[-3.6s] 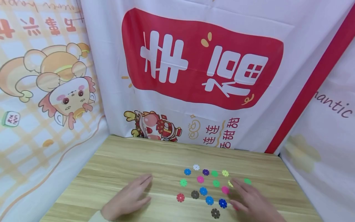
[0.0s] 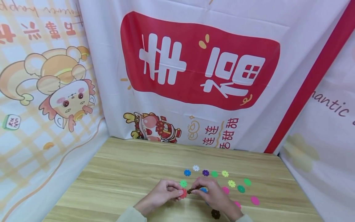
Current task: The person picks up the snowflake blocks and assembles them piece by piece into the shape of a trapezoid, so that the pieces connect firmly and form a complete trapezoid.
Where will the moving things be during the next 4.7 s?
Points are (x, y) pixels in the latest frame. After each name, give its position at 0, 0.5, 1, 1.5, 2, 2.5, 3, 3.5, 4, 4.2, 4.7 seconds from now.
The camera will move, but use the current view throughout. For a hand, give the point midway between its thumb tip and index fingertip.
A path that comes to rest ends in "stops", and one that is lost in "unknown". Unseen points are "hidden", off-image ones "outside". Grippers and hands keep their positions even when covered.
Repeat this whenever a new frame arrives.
red snowflake block: (183, 194) (184, 195) (186, 194) (185, 201) (172, 198) (171, 198) (175, 196) (179, 194) (178, 194) (179, 196) (182, 200)
brown snowflake block: (190, 191) (189, 191) (191, 191) (190, 194) (176, 191) (175, 192) (179, 190) (180, 187) (181, 187) (181, 187) (183, 194)
left hand: (181, 191) (183, 192) (184, 188) (187, 193) (174, 190) (172, 190) (176, 188) (179, 185) (180, 185) (181, 185) (183, 188)
right hand: (189, 190) (187, 190) (190, 189) (188, 193) (181, 183) (180, 184) (184, 180) (184, 180) (183, 181) stops

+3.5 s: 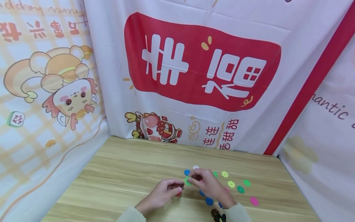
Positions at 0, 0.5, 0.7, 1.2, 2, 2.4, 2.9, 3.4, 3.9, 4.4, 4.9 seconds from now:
red snowflake block: (179, 194) (179, 194) (180, 195) (182, 200) (180, 203) (180, 203) (181, 202) (183, 203) (183, 203) (183, 205) (183, 208)
brown snowflake block: (181, 187) (181, 187) (182, 187) (184, 194) (182, 196) (181, 195) (181, 194) (183, 195) (183, 195) (184, 197) (185, 201)
light green snowflake block: (187, 181) (186, 182) (185, 182) (187, 187) (184, 189) (183, 188) (182, 187) (184, 188) (185, 188) (186, 191) (187, 194)
blue snowflake block: (187, 173) (187, 173) (187, 173) (187, 173) (187, 173) (188, 173) (191, 179) (192, 183) (192, 187) stops
left hand: (180, 185) (181, 185) (181, 185) (184, 188) (181, 189) (180, 187) (179, 187) (181, 187) (181, 187) (183, 189) (184, 191)
right hand: (185, 180) (183, 181) (183, 181) (183, 183) (185, 172) (183, 173) (189, 177) (190, 182) (191, 186) (189, 186) (188, 186)

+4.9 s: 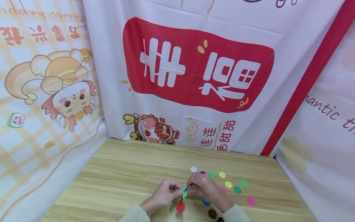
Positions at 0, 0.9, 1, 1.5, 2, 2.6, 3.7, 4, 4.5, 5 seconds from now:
light green snowflake block: (184, 193) (182, 198) (182, 198) (180, 199) (180, 199) (181, 198) hidden hidden (180, 199) (179, 199)
blue snowflake block: (187, 188) (186, 189) (186, 189) (185, 190) (185, 189) (186, 189) (186, 189) (187, 191) (184, 194) (182, 194)
pink snowflake block: (198, 181) (198, 181) (198, 181) (197, 180) (199, 183) (195, 181) (190, 184) (190, 186) (187, 188) (185, 187)
right hand: (185, 186) (191, 184) (192, 181) (193, 180) (196, 180) (192, 181) (188, 183) (187, 185) (188, 179) (190, 166)

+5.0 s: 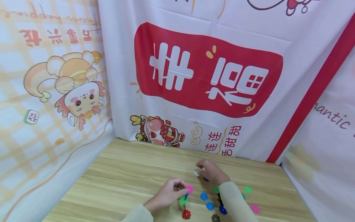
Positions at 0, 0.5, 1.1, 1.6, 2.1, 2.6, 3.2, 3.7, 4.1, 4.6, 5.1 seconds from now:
red snowflake block: (186, 214) (186, 214) (186, 216) (187, 217) (187, 218) (188, 218) (191, 219) (193, 221) (191, 220) (189, 218) (188, 215)
brown snowflake block: (185, 207) (184, 207) (184, 210) (185, 210) (185, 210) (185, 210) (188, 212) (189, 216) (186, 216) (185, 214) (185, 211)
light green snowflake block: (184, 201) (183, 200) (183, 202) (184, 202) (184, 203) (183, 203) (186, 205) (187, 208) (185, 208) (183, 206) (182, 204)
white snowflake block: (197, 173) (198, 174) (200, 179) (200, 184) (197, 187) (194, 186) (194, 189) (196, 191) (192, 192) stops
left hand: (186, 189) (186, 187) (187, 188) (188, 188) (188, 188) (187, 188) (189, 189) (194, 191) (191, 192) stops
right hand: (194, 169) (195, 174) (198, 177) (199, 183) (195, 186) (193, 186) (194, 188) (195, 189) (202, 178) stops

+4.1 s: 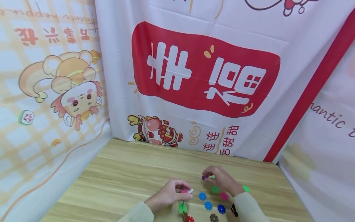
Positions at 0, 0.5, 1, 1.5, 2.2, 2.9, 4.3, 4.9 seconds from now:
red snowflake block: (190, 220) (187, 218) (187, 215) (190, 208) (191, 208) (199, 211) (203, 215) (203, 217)
brown snowflake block: (185, 216) (183, 214) (183, 211) (186, 206) (187, 205) (195, 210) (197, 213) (196, 216)
light green snowflake block: (183, 208) (181, 206) (181, 204) (184, 200) (184, 200) (190, 204) (192, 209) (190, 211)
purple snowflake block: (204, 178) (205, 177) (205, 178) (201, 177) (198, 184) (195, 185) (192, 186) (192, 187)
right hand: (201, 178) (200, 177) (202, 177) (198, 175) (194, 182) unknown

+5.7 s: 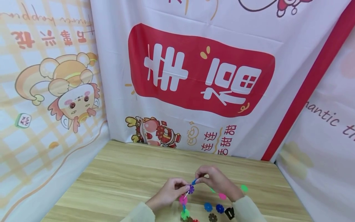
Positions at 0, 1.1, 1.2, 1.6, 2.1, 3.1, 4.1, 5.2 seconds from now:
red snowflake block: (195, 221) hidden hidden hidden (196, 215) (196, 214) stops
brown snowflake block: (189, 220) (181, 221) (182, 220) (187, 219) (189, 213) (189, 211) stops
light green snowflake block: (185, 215) (181, 216) (181, 218) (182, 215) (184, 208) (184, 207) stops
white snowflake block: (186, 194) (185, 196) (185, 198) (183, 197) (181, 192) stops
purple snowflake block: (190, 189) (190, 193) (190, 195) (187, 192) (184, 186) stops
blue snowflake block: (194, 182) (193, 187) (193, 188) (190, 185) (186, 179) stops
blue snowflake block: (208, 207) (208, 207) (208, 207) (208, 207) (208, 207) (204, 194) (188, 173) (186, 175)
left hand: (187, 188) (189, 186) (190, 185) (188, 183) (184, 179) stops
right hand: (193, 181) (192, 186) (191, 187) (196, 187) (203, 202) (201, 191) (186, 171) (184, 172)

